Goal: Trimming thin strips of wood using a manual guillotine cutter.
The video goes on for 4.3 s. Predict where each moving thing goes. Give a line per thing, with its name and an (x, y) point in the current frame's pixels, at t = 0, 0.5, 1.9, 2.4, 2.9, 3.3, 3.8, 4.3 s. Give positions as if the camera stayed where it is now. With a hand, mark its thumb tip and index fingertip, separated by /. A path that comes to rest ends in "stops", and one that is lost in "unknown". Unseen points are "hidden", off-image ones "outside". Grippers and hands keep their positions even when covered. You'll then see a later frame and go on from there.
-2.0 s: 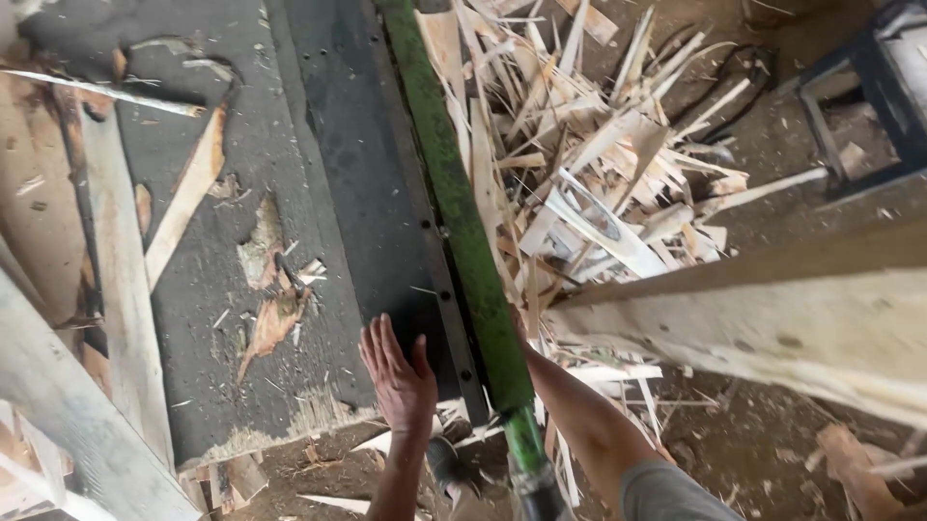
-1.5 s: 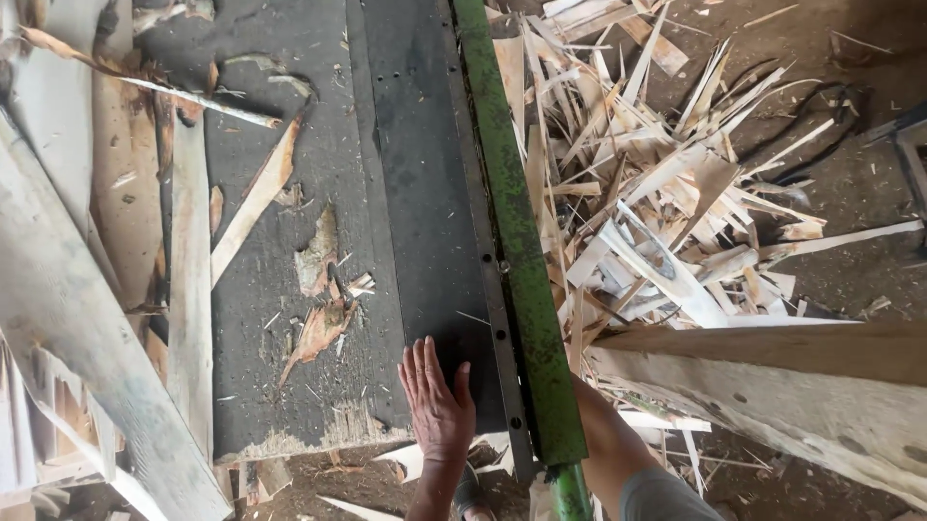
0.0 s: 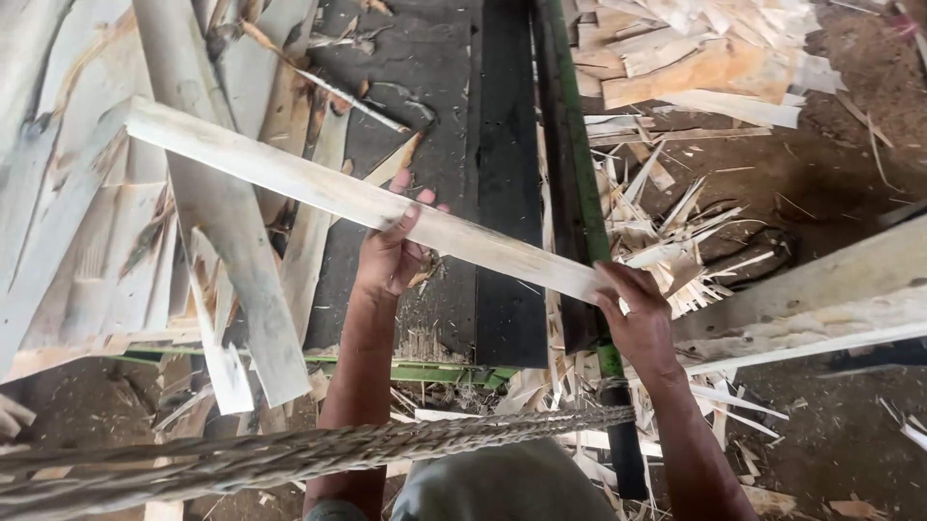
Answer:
green guillotine blade lever: (575, 188) (575, 188) (575, 188) (595, 234) (593, 232) (592, 224) (576, 245) (570, 188)
narrow pale wood strip: (369, 205) (380, 216) (384, 170) (365, 254) (413, 268) (432, 272) (430, 276) (409, 299)
left hand: (413, 211)/(405, 175) (380, 206)/(367, 178) (442, 216)/(431, 200) (418, 256)/(412, 253) (405, 267)/(408, 275) (449, 271)/(443, 273) (454, 276)/(445, 275) (433, 316)/(427, 307)
right hand: (591, 296)/(596, 264) (596, 284)/(600, 266) (654, 344)/(639, 324) (607, 419)/(621, 373) (595, 416)/(628, 372) (622, 422)/(624, 373) (596, 433)/(602, 417) (601, 417)/(604, 392)

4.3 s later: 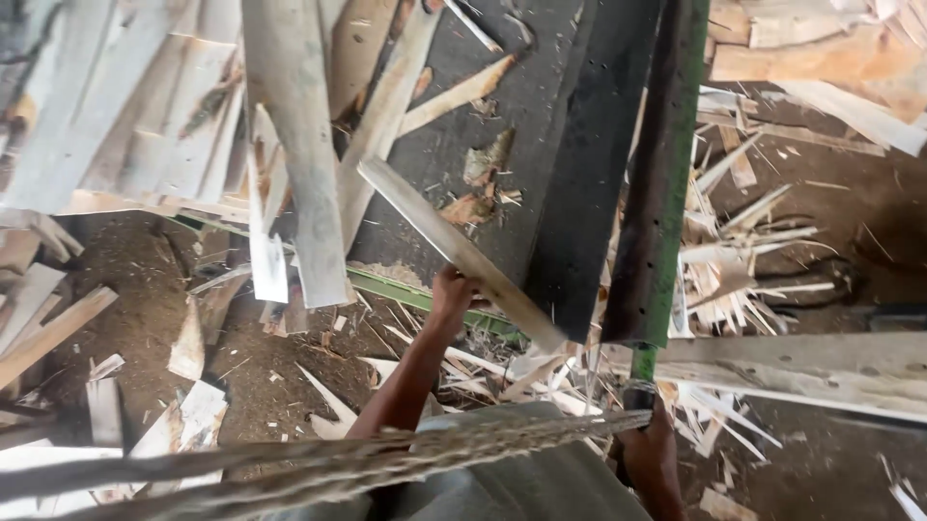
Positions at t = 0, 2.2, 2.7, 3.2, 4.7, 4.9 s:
green guillotine blade lever: (663, 181) (663, 175) (674, 155) (700, 184) stops
narrow pale wood strip: (458, 253) outside outside outside hidden hidden
wide veneer sheet with dark knot: (300, 123) (397, 60) (423, 112) (423, 112) (578, 169) (566, 174)
white pointed veneer scrap: (264, 239) (264, 239) (270, 213) (371, 314) hidden hidden
left hand: (475, 275)/(470, 264) (414, 272)/(411, 253) (341, 207)/(323, 168) (396, 239)/(396, 239) (503, 295)/(524, 307) (509, 333)/(505, 317)

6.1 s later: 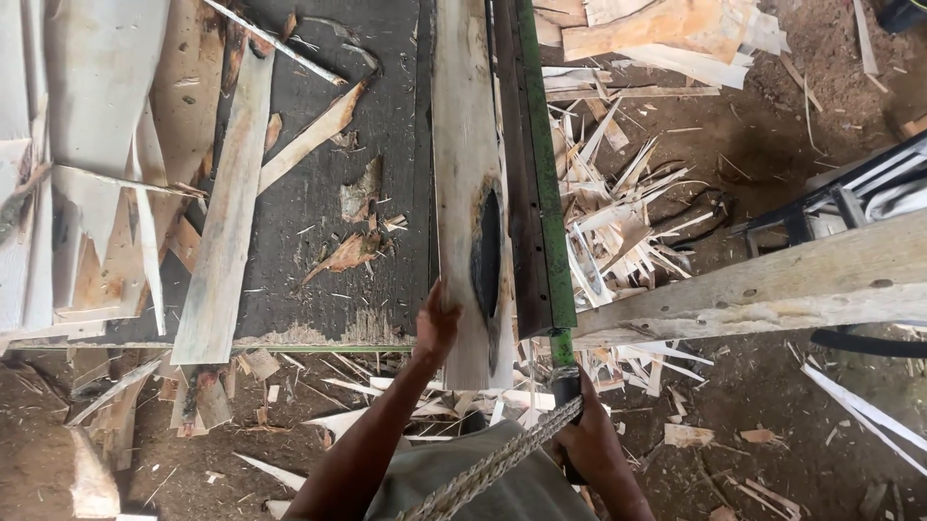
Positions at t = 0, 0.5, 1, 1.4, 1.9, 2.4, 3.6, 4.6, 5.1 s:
green guillotine blade lever: (536, 174) (533, 172) (534, 175) (524, 179) (530, 175) (535, 173) (541, 154) (534, 156) (536, 162)
wide veneer sheet with dark knot: (465, 159) (471, 153) (471, 158) (468, 169) (463, 165) (450, 173) (448, 176) (476, 204) (476, 213)
left hand: (460, 307)/(440, 276) (464, 296)/(448, 261) (465, 291)/(444, 261) (465, 295)/(447, 268) (444, 290)/(426, 267) (448, 317)/(413, 287) (431, 203)/(410, 193) (458, 236)/(441, 206) (459, 245)/(442, 212)
right hand: (554, 422)/(576, 363) (548, 416)/(575, 364) (542, 404)/(564, 364) (535, 404)/(548, 378) (536, 409)/(551, 387) (537, 403)/(553, 381) (544, 401)/(557, 382) (548, 417)/(558, 382) (547, 416)/(561, 388)

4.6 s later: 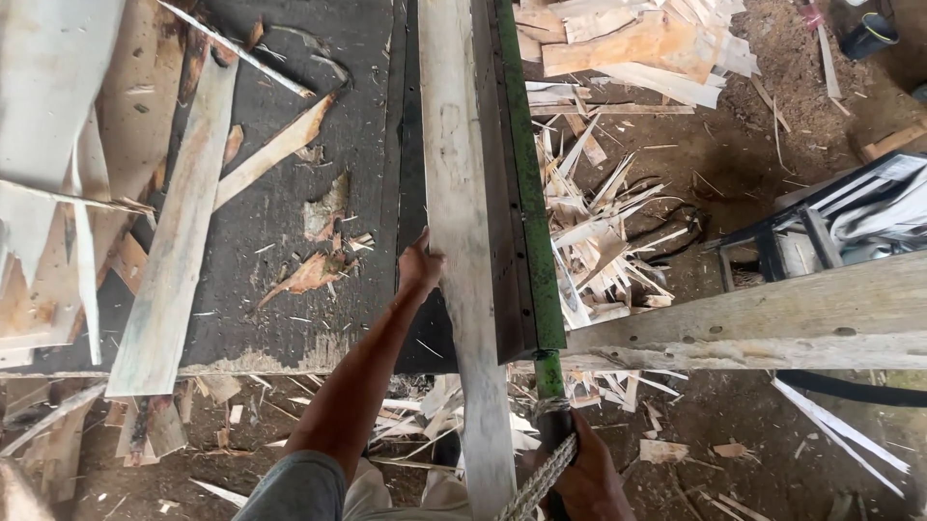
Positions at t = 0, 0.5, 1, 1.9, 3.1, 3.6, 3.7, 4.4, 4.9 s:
green guillotine blade lever: (521, 181) (513, 183) (521, 182) (489, 183) (471, 200) (500, 201) (514, 203) stops
wide veneer sheet with dark knot: (461, 224) (461, 234) (466, 234) (459, 231) (465, 229) (443, 234) (438, 235) (374, 215) (313, 213)
long thin wood strip: hidden hidden hidden hidden hidden (483, 278) (483, 278) (519, 370) (611, 197)
left hand: (442, 257)/(424, 226) (443, 267)/(426, 233) (454, 256)/(436, 224) (450, 249)/(433, 222) (448, 253)/(442, 220) (440, 249)/(430, 232) (438, 251)/(426, 233) (365, 227)/(359, 222) (345, 289)/(335, 268)
right hand: (535, 455)/(545, 415) (534, 454)/(547, 422) (531, 450)/(542, 419) (521, 433)/(528, 409) (496, 431)/(505, 410) (541, 431)/(529, 407) (538, 429)/(522, 407) (523, 401)/(520, 393) (593, 357)/(600, 363)

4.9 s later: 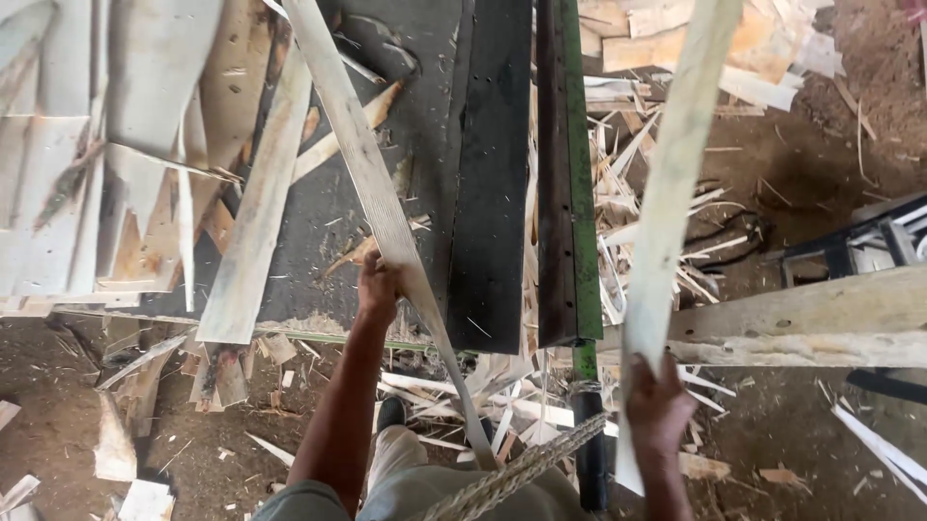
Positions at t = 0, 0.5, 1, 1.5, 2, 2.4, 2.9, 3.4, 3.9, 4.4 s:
green guillotine blade lever: (571, 174) (571, 174) (571, 174) (571, 174) (576, 211) (566, 224) (591, 220) (577, 204) (584, 203) (576, 208)
wide veneer sheet with dark knot: (377, 195) (299, 179) (150, 157) (246, 224) (299, 236) (313, 222) (322, 217) (304, 182) (408, 254) (375, 243)
long thin wood strip: (674, 195) (474, 131) (360, 149) stops
left hand: (400, 269)/(391, 249) (346, 259)/(330, 237) (294, 255)/(262, 241) (374, 253)/(377, 249) (373, 244)/(371, 240) (423, 245)/(417, 238) (425, 240)/(419, 235) (415, 249)/(407, 238) (352, 297)/(352, 292) (370, 274)/(386, 276)
right hand: (639, 355)/(646, 362) (505, 202)/(520, 163) (591, 307)/(586, 281) (604, 395)/(599, 358) (569, 424)/(589, 390) (555, 420)/(574, 385) (597, 413)/(598, 386) (562, 422)/(570, 393) (568, 424)/(574, 396) (560, 422)/(575, 407)

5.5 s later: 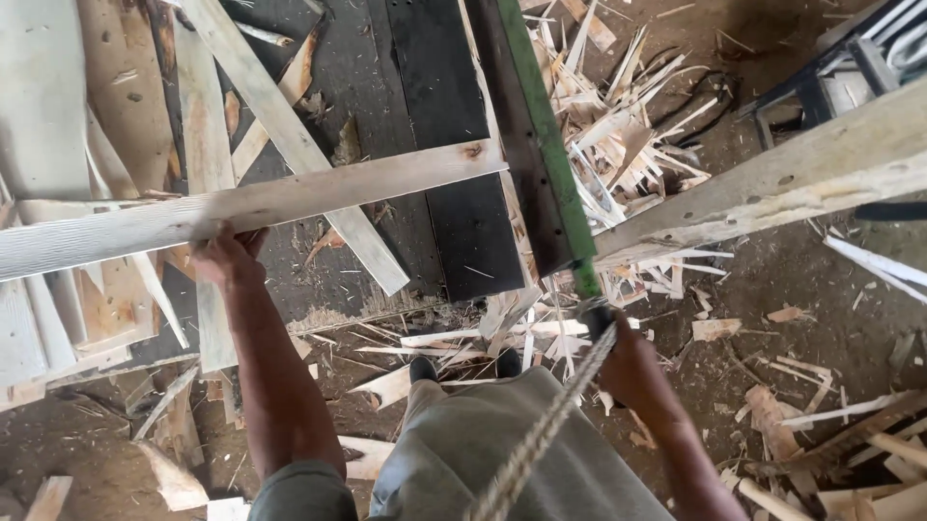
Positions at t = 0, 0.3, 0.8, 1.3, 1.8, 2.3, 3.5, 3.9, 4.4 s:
green guillotine blade lever: (533, 137) (527, 141) (527, 163) (472, 146) stops
wide veneer sheet with dark knot: (239, 210) (244, 209) (211, 247) (154, 379) (168, 430) outside hidden hidden hidden
long thin wood strip: (287, 133) (287, 133) (287, 133) (287, 133) (287, 133) (287, 133) (292, 80) (295, 115) (312, 175)
left hand: (219, 221)/(211, 217) (236, 217)/(225, 211) (201, 260)/(171, 267) (129, 413)/(114, 403) (133, 471)/(134, 457) outside (324, 362)/(331, 344) (354, 344)/(359, 326) (389, 292)/(391, 276)
right hand: (594, 345)/(595, 329) (586, 349)/(589, 320) (575, 339)/(581, 328) (556, 315)/(540, 292) (471, 336)/(476, 330) (307, 378)/(310, 351) (435, 292)/(444, 252) (426, 306)/(423, 282) (412, 365)/(411, 345)

